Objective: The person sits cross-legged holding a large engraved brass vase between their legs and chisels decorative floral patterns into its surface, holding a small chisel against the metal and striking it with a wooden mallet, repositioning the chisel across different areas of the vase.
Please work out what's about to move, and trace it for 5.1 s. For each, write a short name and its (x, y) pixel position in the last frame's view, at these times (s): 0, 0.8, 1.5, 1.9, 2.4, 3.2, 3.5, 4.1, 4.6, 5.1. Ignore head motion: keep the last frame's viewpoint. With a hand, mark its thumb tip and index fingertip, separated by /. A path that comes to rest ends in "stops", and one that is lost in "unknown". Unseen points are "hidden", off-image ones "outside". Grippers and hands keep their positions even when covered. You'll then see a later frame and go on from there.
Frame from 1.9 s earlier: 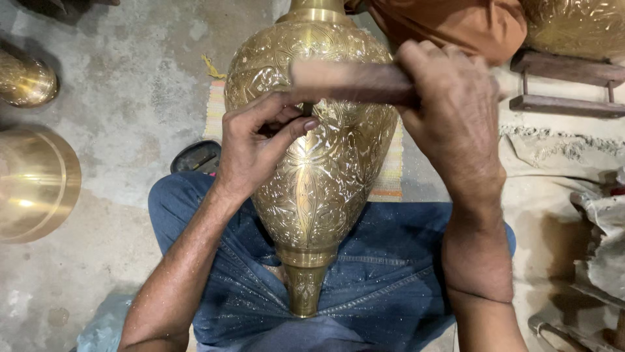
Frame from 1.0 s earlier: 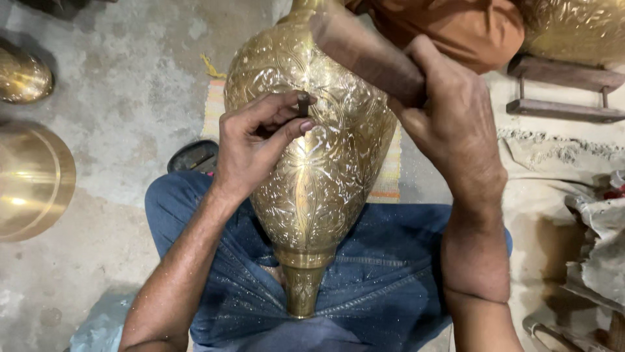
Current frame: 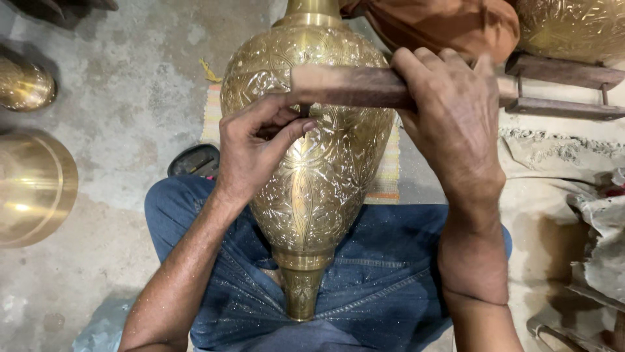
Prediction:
wooden stick mallet: (395, 88) (388, 87) (393, 89) (396, 92) (391, 83) (391, 74) (399, 90) (393, 91) (393, 87) (393, 72)

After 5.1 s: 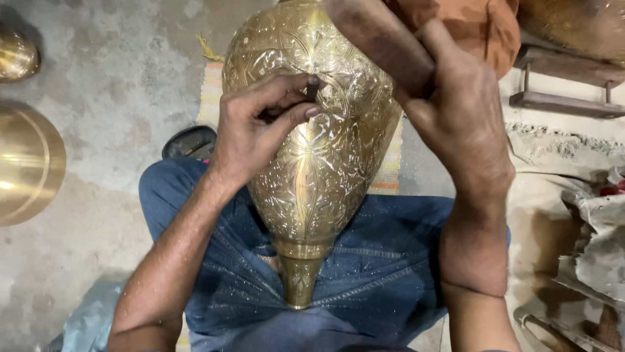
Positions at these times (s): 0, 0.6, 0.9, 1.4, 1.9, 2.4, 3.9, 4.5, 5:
wooden stick mallet: (405, 59) (400, 69) (449, 39) (408, 48) (396, 65) (406, 75) (434, 54) (417, 49) (430, 64)
small metal chisel: (312, 91) (310, 88) (310, 87) (307, 84) (310, 84) (310, 92) (200, 83) (345, 107) (329, 92)
left hand: (311, 110)/(308, 89) (312, 108)/(308, 83) (309, 107)/(306, 81) (309, 108)/(304, 80) (310, 107)/(305, 81) (309, 110)/(308, 81) (206, 77)/(204, 70) (339, 118)/(335, 96) (331, 104)/(321, 93)
right hand: (410, 68)/(420, 64) (398, 70)/(405, 47) (409, 56)/(427, 22) (399, 70)/(416, 47) (394, 75)/(413, 53) (395, 75)/(410, 53) (409, 60)/(419, 59) (415, 66)/(432, 26) (437, 58)/(439, 31)

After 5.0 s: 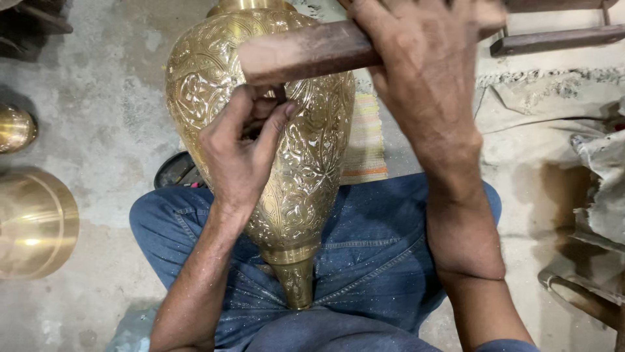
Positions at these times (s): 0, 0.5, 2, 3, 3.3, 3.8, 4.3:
large engraved brass vase: (268, 134) (268, 134) (268, 134) (288, 130) (282, 126) (278, 125) (274, 133)
wooden stick mallet: (366, 43) (373, 22) outside (395, 45) (380, 47) (382, 57) (377, 57)
small metal chisel: (280, 95) (285, 90) (124, 85) hidden hidden (187, 109) (172, 112)
left hand: (285, 107)/(273, 98) (291, 106)/(279, 82) (166, 98)/(147, 85) (216, 107)/(219, 95) (216, 94)/(224, 83) (189, 97)/(197, 91) (177, 109)/(181, 103)
right hand: (374, 34)/(362, 8) (361, 40)/outside (376, 32)/(392, 5) (361, 46)/(369, 27) (343, 43)/(352, 13) (348, 42)/(355, 46) (351, 96)/(364, 38)

